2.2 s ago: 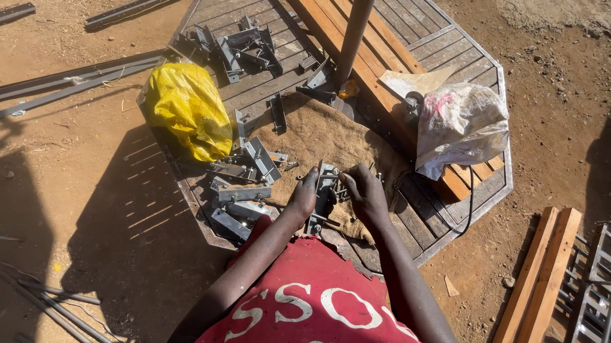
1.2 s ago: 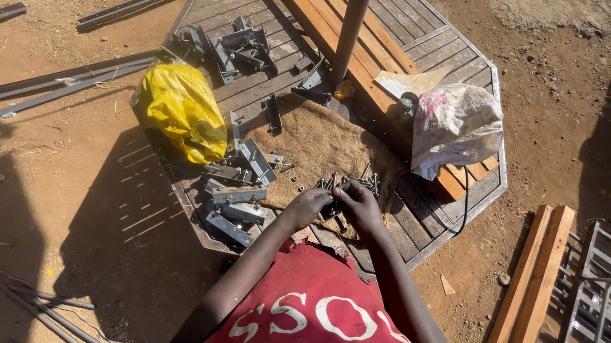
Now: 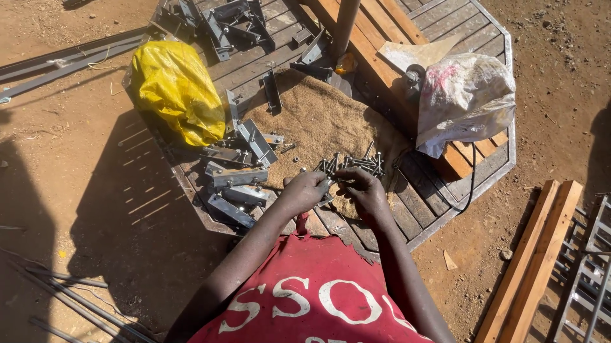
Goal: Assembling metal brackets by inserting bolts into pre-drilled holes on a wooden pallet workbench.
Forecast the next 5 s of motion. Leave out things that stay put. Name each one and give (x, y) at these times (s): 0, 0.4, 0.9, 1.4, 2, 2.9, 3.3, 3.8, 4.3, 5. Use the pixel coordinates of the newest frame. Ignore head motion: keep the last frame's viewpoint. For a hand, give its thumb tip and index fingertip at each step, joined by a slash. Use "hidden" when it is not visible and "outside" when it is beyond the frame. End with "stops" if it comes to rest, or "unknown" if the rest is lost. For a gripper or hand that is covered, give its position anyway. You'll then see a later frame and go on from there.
grey metal angle bracket with bolts: (326, 191) (324, 189) (322, 186) (324, 184) (282, 191) (219, 162) (272, 138) (275, 138) (257, 124) (221, 102)
left hand: (326, 184)/(324, 193) (326, 183)/(325, 187) (326, 176)/(325, 183) (325, 174)/(324, 183) (297, 182)/(295, 191) (257, 169)/(256, 180) (291, 144)/(288, 153) (280, 152)/(280, 160) (273, 140)/(270, 149) (247, 132)/(248, 134)
right hand: (337, 185)/(335, 172) (335, 179)/(336, 181) (354, 169)/(346, 161) (354, 163)/(349, 149) (312, 163)/(313, 155) (247, 164)/(256, 139) (297, 136)/(305, 147) (293, 148)/(290, 142) (279, 136)/(286, 110) (302, 143)/(305, 149)

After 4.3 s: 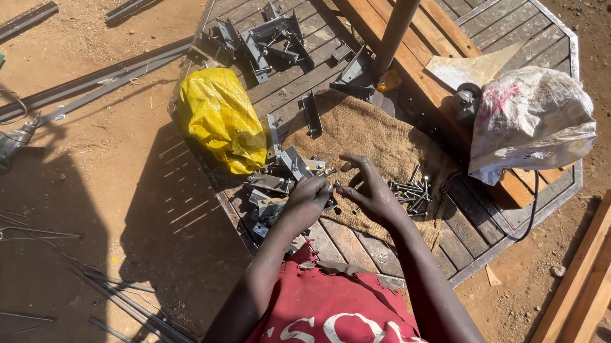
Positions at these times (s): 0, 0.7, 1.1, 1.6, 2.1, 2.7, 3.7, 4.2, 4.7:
grey metal angle bracket with bolts: (325, 193) (278, 168) (275, 171) stops
rust-streaked metal angle bracket: (297, 165) (297, 165) (297, 165) (297, 165) (297, 165) (297, 165) (297, 165) (295, 168) (344, 188)
left hand: (328, 189)/(325, 198) (297, 173)/(296, 173) (308, 196)/(308, 189) (313, 220)/(314, 219) (285, 176)/(289, 180) (319, 217)/(320, 218) (284, 167)/(289, 166) (305, 161)/(300, 162) (337, 192)/(337, 187)
right hand: (336, 189)/(342, 159) (351, 180)/(353, 184) (369, 199)/(364, 194) (354, 198)/(355, 197) (358, 191)/(363, 194) (340, 192)/(340, 187) (354, 210)/(359, 205) (362, 183)/(364, 181) (371, 164)/(373, 157)

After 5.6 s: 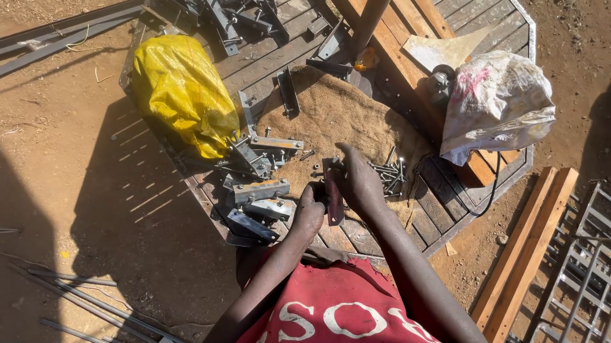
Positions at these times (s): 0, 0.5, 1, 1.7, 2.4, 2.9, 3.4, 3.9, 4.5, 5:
rust-streaked metal angle bracket: (333, 191) (312, 171) (315, 182) (303, 162) (279, 179) (303, 182) (305, 202) (313, 219) (315, 215) (319, 214)
long steel bolt: hidden hidden hidden hidden (276, 145) (306, 149) (306, 163) (323, 180) (321, 175) (327, 176)
left hand: (327, 198)/(327, 187) (310, 169)/(306, 176) (316, 185)/(315, 189) (303, 164)/(300, 169) (264, 152)/(265, 158) (290, 145)/(300, 143) (293, 168)/(299, 174) (309, 181)/(313, 190) (306, 179)/(310, 185) (315, 179)/(318, 184)
right hand: (336, 172)/(337, 143) (340, 193)/(341, 186) (327, 192)/(331, 190) (320, 180)/(322, 166) (312, 168)/(314, 166) (311, 154)/(311, 143) (310, 167)/(308, 155) (325, 184)/(324, 174) (330, 178)/(324, 171) (333, 177)/(327, 172)

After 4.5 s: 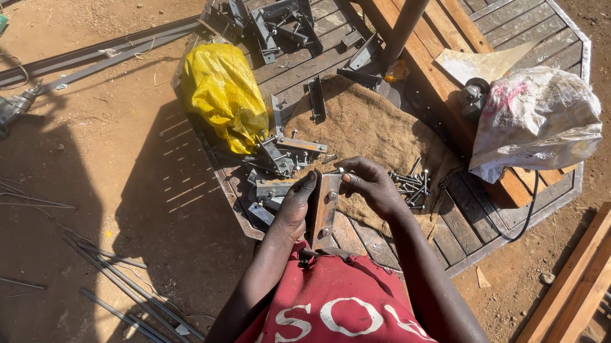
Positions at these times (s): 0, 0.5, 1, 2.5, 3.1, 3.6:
rust-streaked metal angle bracket: (325, 210) (329, 209) (327, 210) (325, 215) (326, 215) (312, 195)
long steel bolt: (334, 171) (340, 173) (338, 174) (332, 174) (332, 174) (304, 160)
left hand: (318, 173)/(322, 180) (327, 174)/(330, 180) (323, 172)/(328, 180) (319, 175)/(331, 188) (318, 176)/(329, 187) (293, 165)/(307, 169)
right hand: (343, 176)/(338, 169) (346, 175)/(342, 171) (349, 165)/(336, 172) (359, 170)/(354, 153) (360, 168)/(358, 149) (338, 217)/(331, 217)

